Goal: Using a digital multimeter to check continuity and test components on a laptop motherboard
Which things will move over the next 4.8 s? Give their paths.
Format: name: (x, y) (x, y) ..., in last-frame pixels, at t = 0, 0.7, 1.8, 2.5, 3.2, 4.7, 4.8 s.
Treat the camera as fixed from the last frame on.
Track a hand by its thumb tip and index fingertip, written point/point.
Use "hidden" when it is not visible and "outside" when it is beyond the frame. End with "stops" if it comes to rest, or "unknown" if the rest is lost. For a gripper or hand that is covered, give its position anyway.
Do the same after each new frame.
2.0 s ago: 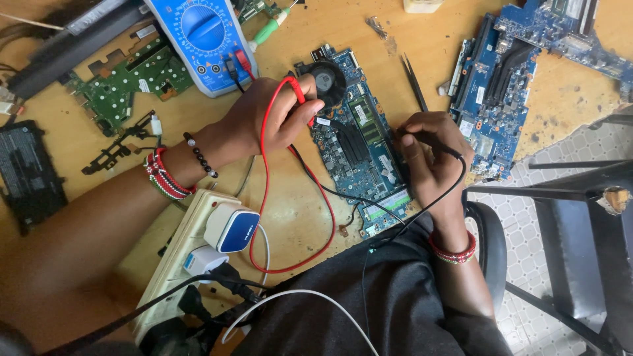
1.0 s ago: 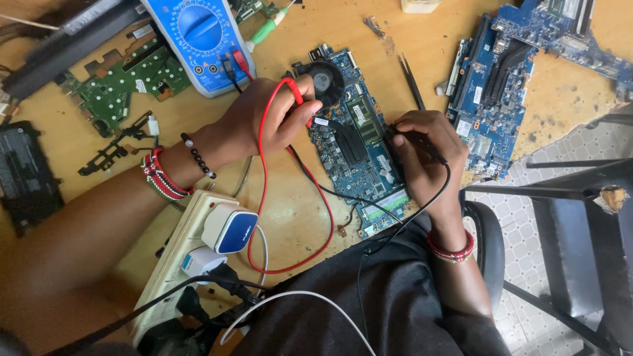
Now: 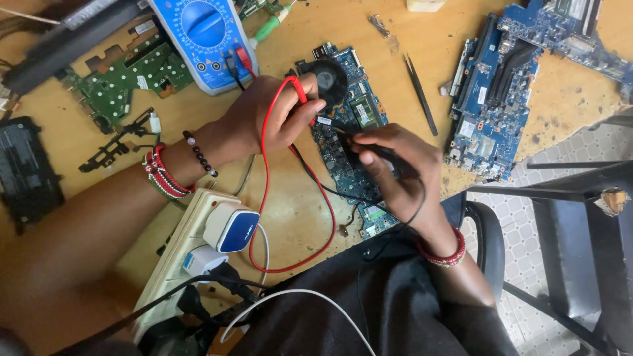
black multimeter probe: (381, 152) (357, 157) (353, 157) (352, 157) (352, 156) (367, 148) (368, 147)
right hand: (359, 152)/(355, 142) (341, 151)/(334, 148) (337, 156)/(333, 148) (338, 155)/(332, 148) (337, 157)/(333, 149) (355, 144)/(347, 131) (356, 142)/(348, 129)

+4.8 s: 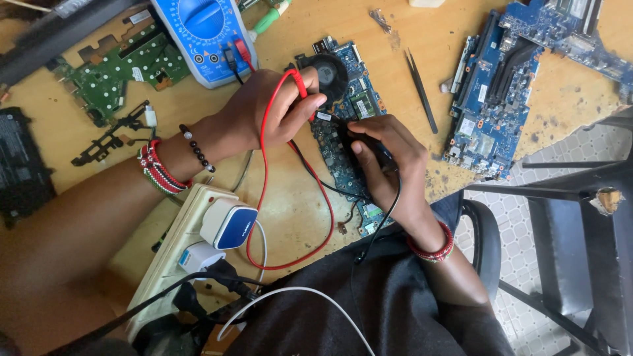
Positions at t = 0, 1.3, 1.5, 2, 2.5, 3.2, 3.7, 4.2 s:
black multimeter probe: (369, 143) (369, 146) (368, 146) (370, 159) (368, 159) (368, 160) (367, 162) (366, 165)
right hand: (357, 139)/(348, 126) (349, 142)/(350, 134) (349, 143)/(349, 136) (350, 155)/(345, 157) (347, 155)/(344, 158) (347, 157)/(345, 160) stops

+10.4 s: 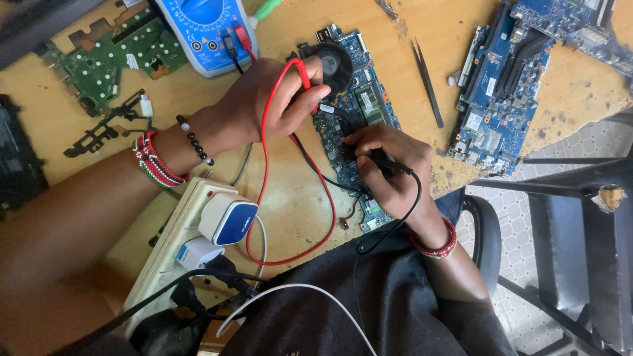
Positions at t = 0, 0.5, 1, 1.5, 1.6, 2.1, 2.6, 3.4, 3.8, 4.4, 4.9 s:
black multimeter probe: (380, 157) (379, 163) (367, 155) (358, 159) (358, 159) (355, 167) (357, 166) (281, 202) (349, 180) (375, 190) (375, 190)
red multimeter probe: (306, 79) (305, 79) (305, 79) (305, 79) (305, 79) (305, 79) (305, 80) (177, 125) (272, 89) (312, 82) (313, 81)
left hand: (325, 88)/(299, 98) (326, 88)/(301, 97) (325, 88)/(302, 95) (326, 88)/(302, 95) (325, 88)/(301, 95) (325, 88)/(301, 96) (325, 89)/(301, 96) (198, 125)/(193, 138) (291, 92)/(283, 96) (331, 90)/(316, 99) (333, 88)/(316, 100)
right hand: (363, 154)/(357, 158) (359, 157)/(356, 163) (352, 161)/(343, 155) (349, 163)/(342, 158) (349, 165)/(341, 159) (344, 170)/(338, 161) (345, 170)/(339, 162) (257, 207)/(255, 203) (322, 186)/(319, 178) (339, 183)/(352, 187) (341, 181)/(350, 184)

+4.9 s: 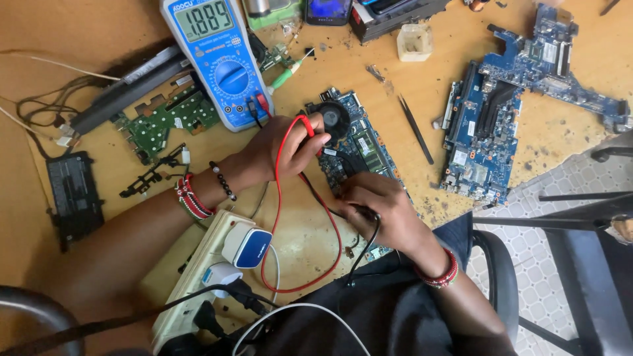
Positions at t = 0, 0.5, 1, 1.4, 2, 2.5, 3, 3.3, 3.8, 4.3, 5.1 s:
black multimeter probe: (361, 210) (366, 174) (367, 174) (363, 176) (365, 180) (362, 185) (360, 191) (361, 184) (362, 178) stops
right hand: (333, 203)/(341, 206) (354, 171)/(348, 167) (351, 179)/(346, 178) (346, 181)/(345, 180) (347, 184)/(346, 183) (343, 187)/(344, 187) (340, 191)/(342, 192) (343, 186)/(343, 186) (346, 183)/(347, 182) stops

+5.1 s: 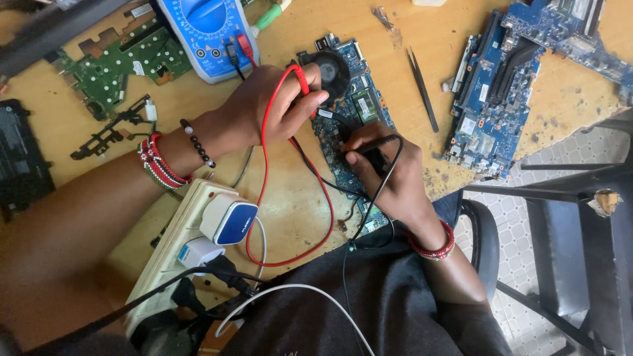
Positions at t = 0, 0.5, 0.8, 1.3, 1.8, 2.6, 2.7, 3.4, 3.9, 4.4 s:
black multimeter probe: (368, 146) (369, 146) (373, 146) (372, 147) (379, 156) (378, 151) (382, 147) (396, 139) stops
right hand: (348, 151)/(350, 152) (349, 150)/(349, 150) (355, 151)/(351, 143) (352, 150)/(354, 145) (353, 151)/(356, 154) (356, 146)/(350, 137) (362, 145)/(355, 134) (398, 148)/(397, 136) (398, 147)/(396, 135) (391, 143)/(383, 131)

